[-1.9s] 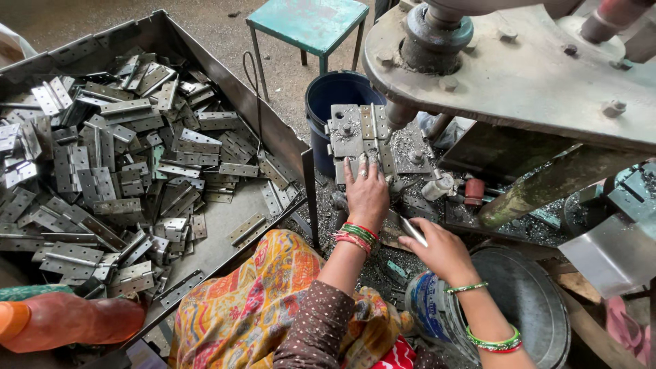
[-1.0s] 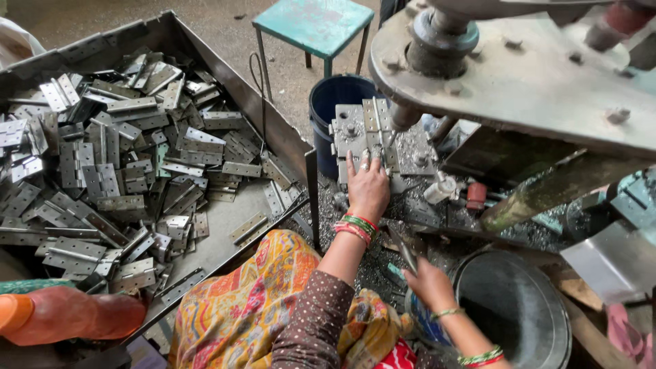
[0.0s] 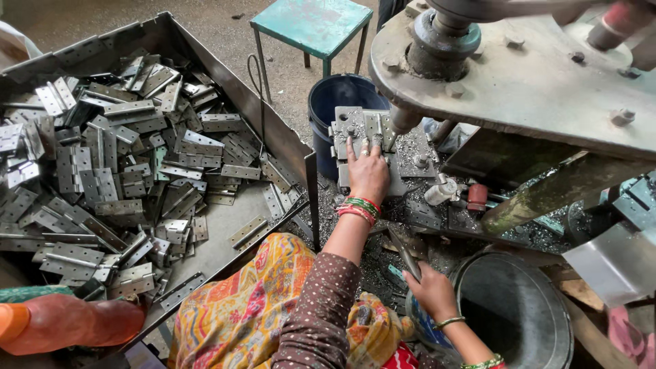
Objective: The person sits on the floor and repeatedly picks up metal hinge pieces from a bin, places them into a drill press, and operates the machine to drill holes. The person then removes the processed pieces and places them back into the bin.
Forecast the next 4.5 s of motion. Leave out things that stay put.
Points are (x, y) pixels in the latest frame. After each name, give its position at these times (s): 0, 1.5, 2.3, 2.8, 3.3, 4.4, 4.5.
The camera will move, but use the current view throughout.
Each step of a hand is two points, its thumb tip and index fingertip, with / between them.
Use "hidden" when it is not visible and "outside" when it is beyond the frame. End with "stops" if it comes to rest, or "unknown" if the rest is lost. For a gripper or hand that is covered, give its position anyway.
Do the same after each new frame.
metal drill press lever: (408, 259) (412, 235) (408, 243) (407, 250) (407, 251) (426, 229) (431, 228)
steel hinge: (378, 131) (381, 170) (383, 158) (380, 150) (379, 141) (376, 131) (376, 131)
left hand: (381, 161)/(379, 157) (393, 196)/(377, 179) (390, 180)/(381, 174) (382, 176)/(380, 173) (380, 174)/(377, 171) (210, 220)/(199, 208) (207, 211)/(186, 198)
right hand: (403, 274)/(416, 273) (419, 230)/(427, 224) (406, 267)/(425, 260) (402, 266)/(418, 263) (401, 270)/(419, 268) (429, 247)/(444, 242) (434, 249)/(449, 242)

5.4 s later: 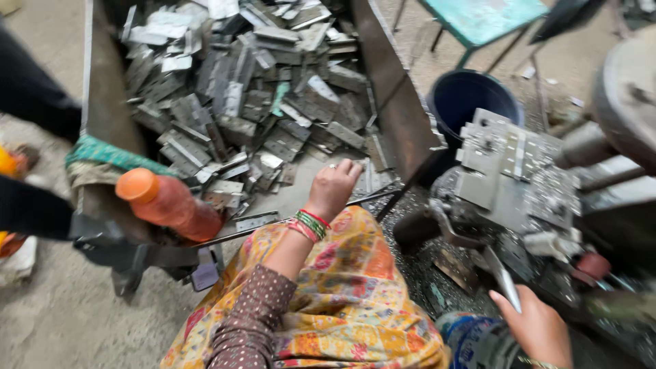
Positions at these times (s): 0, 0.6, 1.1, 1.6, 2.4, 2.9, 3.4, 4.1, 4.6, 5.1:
metal drill press lever: (502, 277) (489, 277) (494, 274) (471, 284) (485, 274) (486, 275) (489, 275) (495, 274) stops
steel hinge: (520, 156) (520, 156) (520, 156) (520, 156) (529, 128) hidden hidden hidden hidden hidden
steel hinge: (343, 169) (480, 198) (500, 193) (502, 186) (508, 160) (514, 152) (511, 162) (479, 190) (489, 201) (502, 196)
left hand: (352, 176)/(357, 169) (469, 223)/(481, 193) (507, 218)/(494, 195) (499, 211)/(493, 196) (500, 187)/(495, 183) (503, 185)/(496, 184) (502, 195)/(493, 194) (525, 213)/(522, 205) (491, 237)/(490, 204) (502, 232)/(494, 204)
right hand: (495, 293)/(512, 296) (474, 290)/(499, 295) (482, 287)/(506, 289) (459, 298)/(476, 304) (473, 291)/(493, 301) (473, 291)/(495, 301) (484, 288)/(498, 289) (509, 280)/(523, 276) (508, 282)/(521, 277) (506, 284)/(519, 281)

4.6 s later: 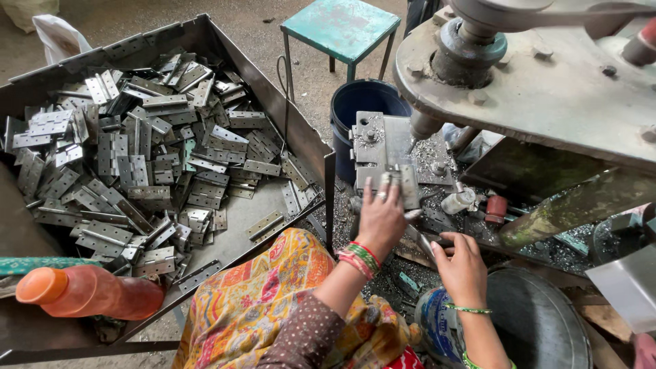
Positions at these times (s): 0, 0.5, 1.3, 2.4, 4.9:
metal drill press lever: (425, 244) (425, 244) (419, 254) (420, 263) (465, 230)
steel hinge: (396, 182) (402, 175) (401, 164) (401, 157) (398, 136)
left hand: (408, 212)/(398, 185) (413, 205)/(400, 184) (406, 183)/(399, 170) (400, 183)/(396, 175) (266, 204)/(259, 201)
right hand: (435, 245)/(444, 237) (433, 246)/(443, 240) (413, 277)/(432, 272) (415, 281)/(430, 280) (459, 245)/(476, 243)

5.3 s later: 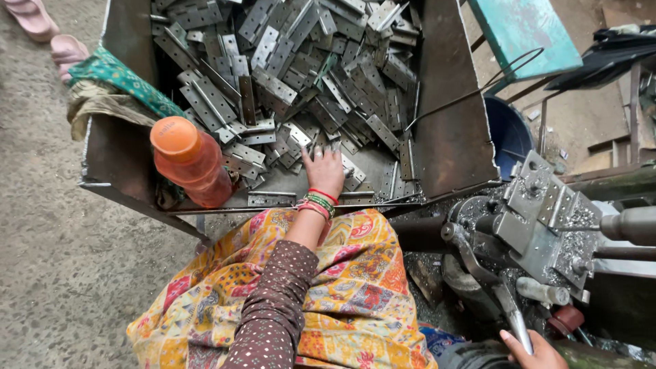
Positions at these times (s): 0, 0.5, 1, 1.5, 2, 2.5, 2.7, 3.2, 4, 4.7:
metal drill press lever: (511, 313) (516, 321) (507, 317) (483, 304) (474, 299) (458, 303) (458, 302) (447, 305) (471, 303) (470, 300)
steel hinge: (559, 205) (559, 205) (559, 205) (559, 205) (559, 205) (559, 205) (559, 205) (559, 205) (559, 205) (567, 192)
steel hinge: (351, 170) (351, 170) (373, 181) (565, 272) (568, 259) (566, 248) (565, 247) (565, 247) (561, 237) (558, 234)
left hand: (341, 164)/(338, 147) (353, 167)/(337, 144) (360, 172)/(359, 159) (463, 256)/(481, 251) (501, 260)/(502, 241) (498, 248)/(496, 240) (501, 247)/(496, 241) (497, 248)/(492, 242) (505, 242)/(498, 235) (504, 241)/(499, 232)
right hand: (500, 329)/(510, 334) (506, 341)/(515, 348) (497, 335)/(504, 344) (472, 316)/(487, 323) (464, 308)/(479, 316) (450, 316)/(463, 325) (444, 316)/(462, 322) (436, 318)/(446, 329) (452, 313)/(470, 322) (450, 313)/(467, 323)

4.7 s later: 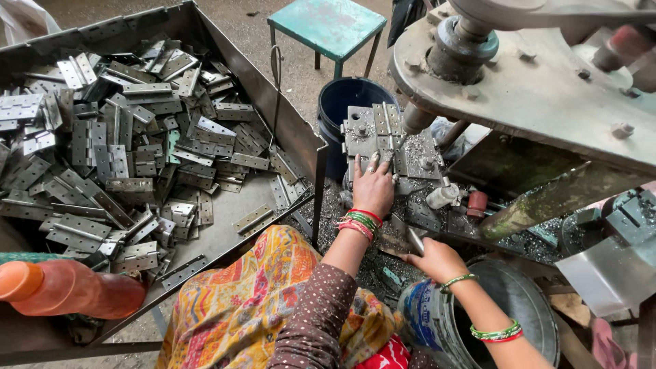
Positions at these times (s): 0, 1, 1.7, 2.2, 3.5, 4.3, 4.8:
metal drill press lever: (414, 239) (408, 245) (403, 253) (403, 254) (417, 240) stops
steel hinge: (390, 153) (388, 153) (388, 151) (388, 141) (404, 191) (375, 170) (390, 166)
left hand: (391, 179)/(388, 175) (388, 178)/(385, 175) (387, 180)/(384, 175) (386, 170)/(383, 171) (397, 209)/(397, 203) (374, 184)/(368, 168) (396, 188)/(387, 173)
right hand: (405, 260)/(425, 258) (398, 266)/(418, 260) (395, 271)/(412, 267) (398, 274)/(413, 276) (422, 233)/(436, 225) stops

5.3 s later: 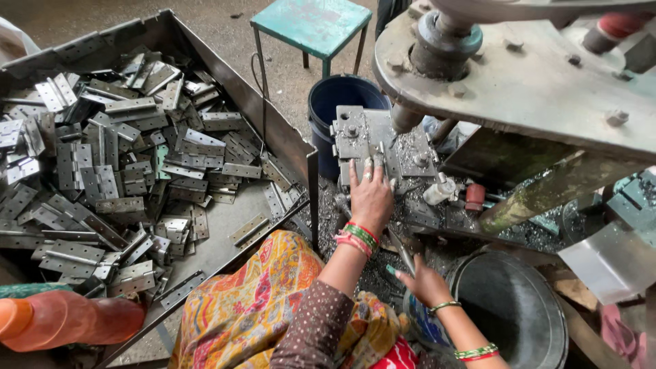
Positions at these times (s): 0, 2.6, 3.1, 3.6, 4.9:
metal drill press lever: (403, 254) (361, 228) (361, 228) (361, 228) (405, 244)
steel hinge: (382, 161) hidden (377, 127) stops
steel hinge: hidden (182, 223) (183, 223) (178, 224) (381, 161)
left hand: (384, 186)/(380, 172) (180, 222)/(174, 222) (181, 235)/(178, 235) (187, 228)/(181, 226) (379, 186)/(375, 175)

